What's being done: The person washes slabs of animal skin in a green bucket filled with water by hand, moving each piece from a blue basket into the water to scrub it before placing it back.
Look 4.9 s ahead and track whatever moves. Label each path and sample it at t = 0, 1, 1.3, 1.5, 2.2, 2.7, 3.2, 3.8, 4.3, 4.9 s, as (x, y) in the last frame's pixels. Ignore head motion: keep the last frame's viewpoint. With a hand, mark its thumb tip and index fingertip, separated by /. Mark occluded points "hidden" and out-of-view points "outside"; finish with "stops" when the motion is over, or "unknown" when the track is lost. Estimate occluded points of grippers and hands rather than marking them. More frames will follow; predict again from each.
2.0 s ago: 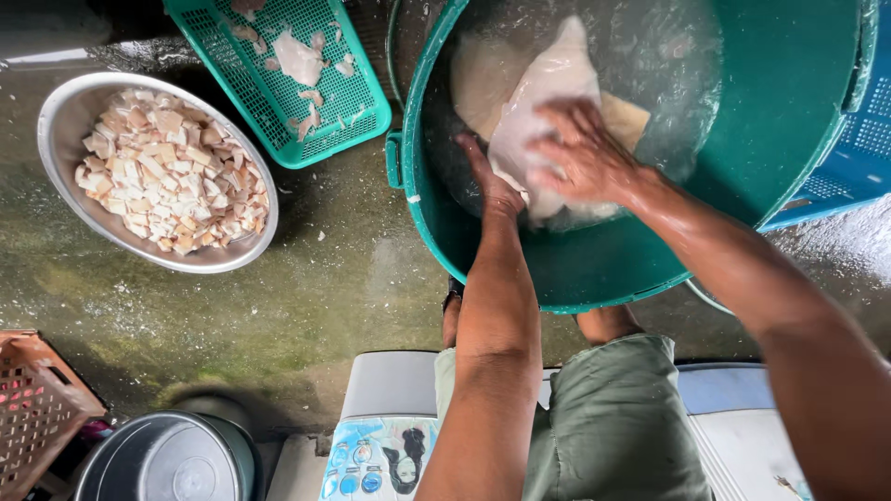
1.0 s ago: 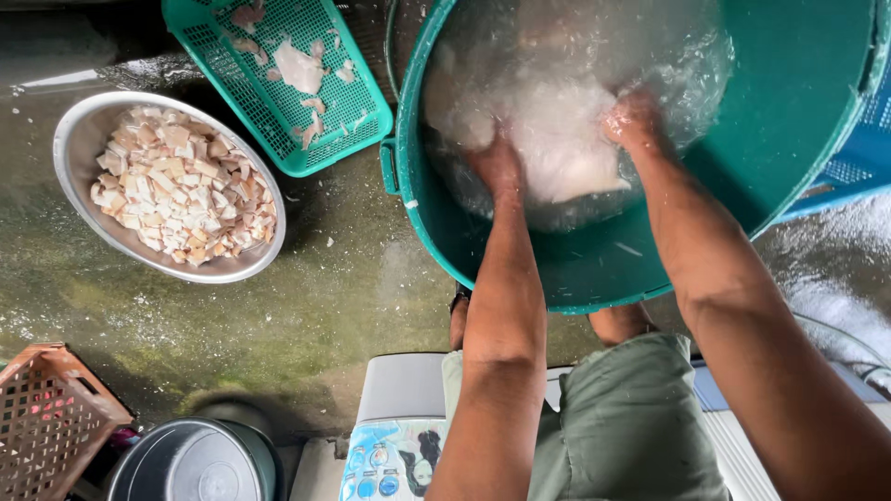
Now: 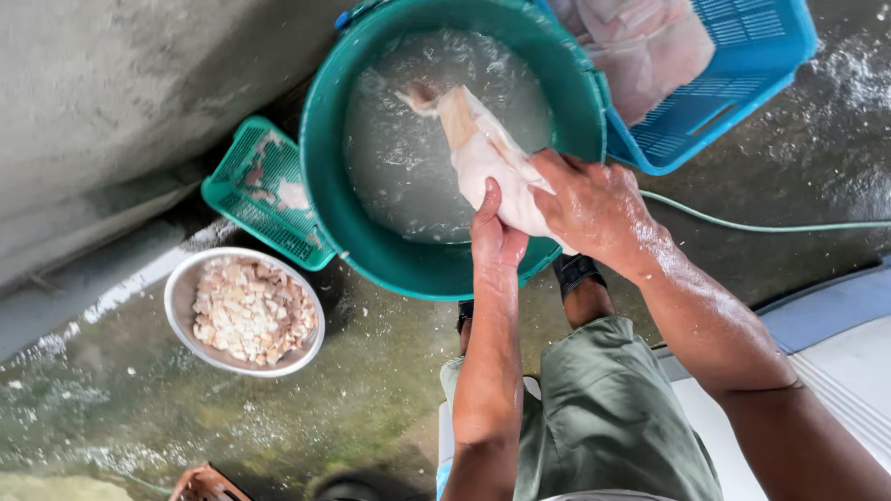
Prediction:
folded pale skin slabs: (494, 160) (776, 67) (724, 13) outside (647, 10) stops
tan skin slab: hidden (460, 183) (460, 183) (460, 183) (460, 183) (460, 183) (460, 183) (432, 119) (433, 133) (357, 93)
left hand: (490, 182)/(504, 164) (700, 91)/(703, 79) (660, 39)/(638, 22) (629, 3)/outside (638, 39)/outside (482, 67)/(465, 28) (425, 124)/(436, 114) (417, 146)/(455, 129) (404, 119)/(406, 120) (355, 114)/(347, 105)
right hand: (536, 193)/(538, 167) (835, 87)/(856, 65) (763, 42)/(783, 25) (702, 24)/(719, 13) (637, 45)/(650, 17) (501, 86)/(510, 40) (469, 67)/(467, 56) (445, 155)/(431, 115) (459, 132)/(463, 106) (422, 194)/(434, 186)

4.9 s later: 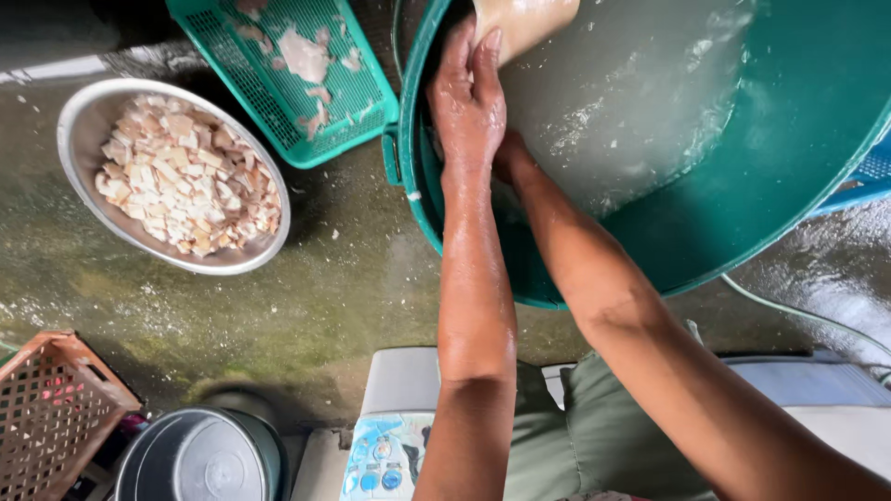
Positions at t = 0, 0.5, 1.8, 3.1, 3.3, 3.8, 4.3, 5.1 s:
tan skin slab: (526, 21) (546, 26) (695, 85) outside outside outside (875, 112) hidden
small tan skin slab: hidden (575, 133) (697, 144) outside outside outside (878, 145) hidden
left hand: (489, 41)/(477, 19) (513, 43)/(513, 42) (655, 165)/(662, 128) outside outside (882, 224)/(882, 182) (825, 180)/outside (616, 106)/(638, 43)
right hand: (460, 151)/(472, 146) (625, 146)/(634, 135) (681, 158)/(725, 123) outside outside outside unknown

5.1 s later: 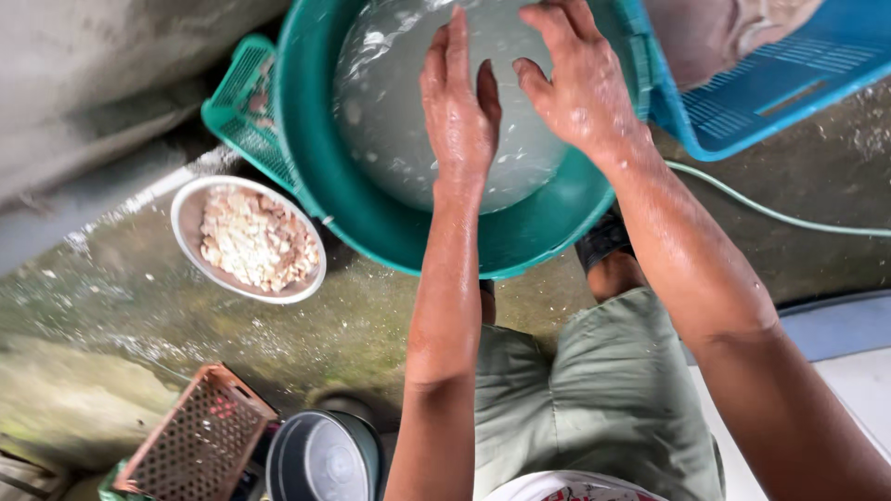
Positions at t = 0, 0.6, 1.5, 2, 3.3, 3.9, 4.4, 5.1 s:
stack of pinkish skin slabs: hidden hidden (522, 54) (482, 78) (470, 87) (483, 99) (489, 77) (472, 56)
left hand: (489, 74)/(462, 19) (472, 63)/(431, 47) (484, 70)/(467, 61) (480, 67)/(471, 65) (448, 66)/(468, 67) (455, 78)/(496, 68) (458, 55)/(480, 59) (441, 56)/(439, 57)
right hand: (528, 67)/(540, 14) (594, 29)/(625, 22) outside/(532, 5) outside/(483, 15) (484, 23)/outside (471, 196)/(466, 176) (463, 23)/outside (514, 125)/(530, 73)

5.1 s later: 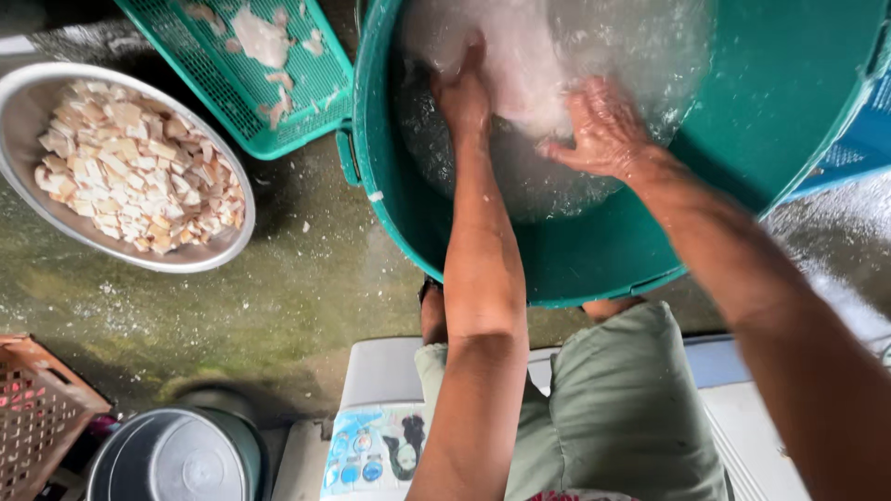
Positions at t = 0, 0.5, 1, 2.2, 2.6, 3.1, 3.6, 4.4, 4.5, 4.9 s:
stack of pinkish skin slabs: (512, 63) (538, 74) (499, 56) (513, 74) (523, 76) (548, 80) (512, 71) (496, 80) (496, 77) (516, 82)
left hand: (474, 50)/(461, 48) (474, 100)/(464, 112) (472, 52)/(475, 62) (468, 59)/(483, 65) (492, 57)/(502, 67) (534, 83)/(516, 72) (487, 75)/(470, 67) (464, 106)/(465, 103) (466, 105)/(468, 103) (473, 104)/(478, 104)
right hand: (548, 153)/(571, 103) (538, 146)/(551, 106) (560, 128)/(566, 105) (610, 149)/(604, 142) outside (623, 51)/(629, 48) (582, 88)/(585, 79) (542, 32)/outside (542, 29)/outside outside

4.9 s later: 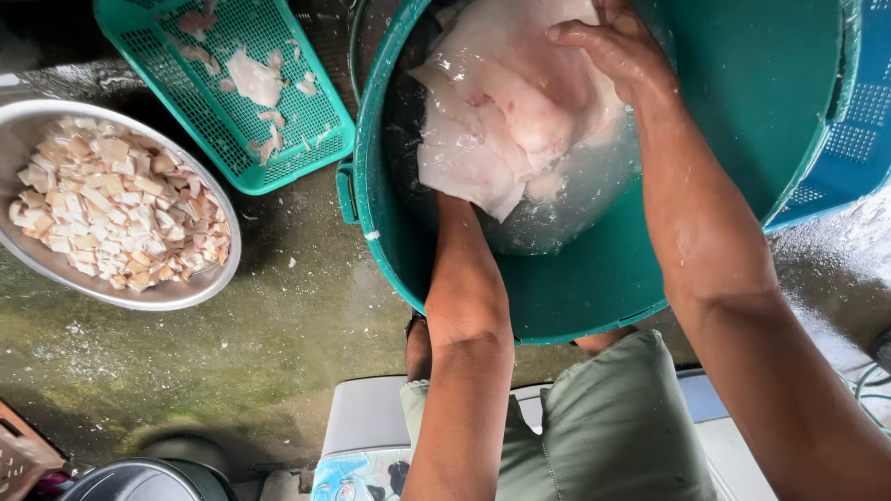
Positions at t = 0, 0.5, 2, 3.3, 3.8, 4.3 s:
stack of pinkish skin slabs: (512, 109) (485, 140) (534, 165) (526, 165) (524, 134) (490, 130)
left hand: (469, 128)/(473, 128) (468, 126)/(474, 126) (487, 114)/(502, 117) (481, 106)/(497, 116) (468, 95)/(484, 102) (453, 130)/(455, 136)
right hand: (563, 33)/(570, 9) (550, 131)/(543, 123) (575, 217)/(560, 204) (569, 237)/(541, 203) (593, 155)/(567, 135) (552, 191)/(535, 160)

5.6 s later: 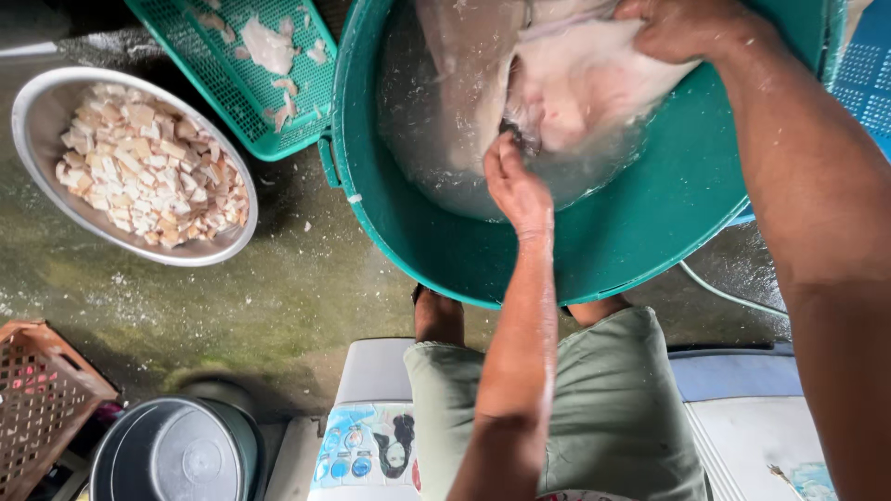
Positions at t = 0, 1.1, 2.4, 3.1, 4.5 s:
stack of pinkish skin slabs: (557, 77) (565, 96) (583, 82) (600, 96) (585, 106)
left hand: (500, 147)/(501, 134) (537, 101)/(542, 97) (556, 91)/(552, 113) (581, 113)/(557, 103) unknown
right hand: (641, 46)/(615, 27) (621, 53)/(584, 60) (654, 1)/(592, 15) (618, 61)/(571, 63) (589, 115)/(562, 107)

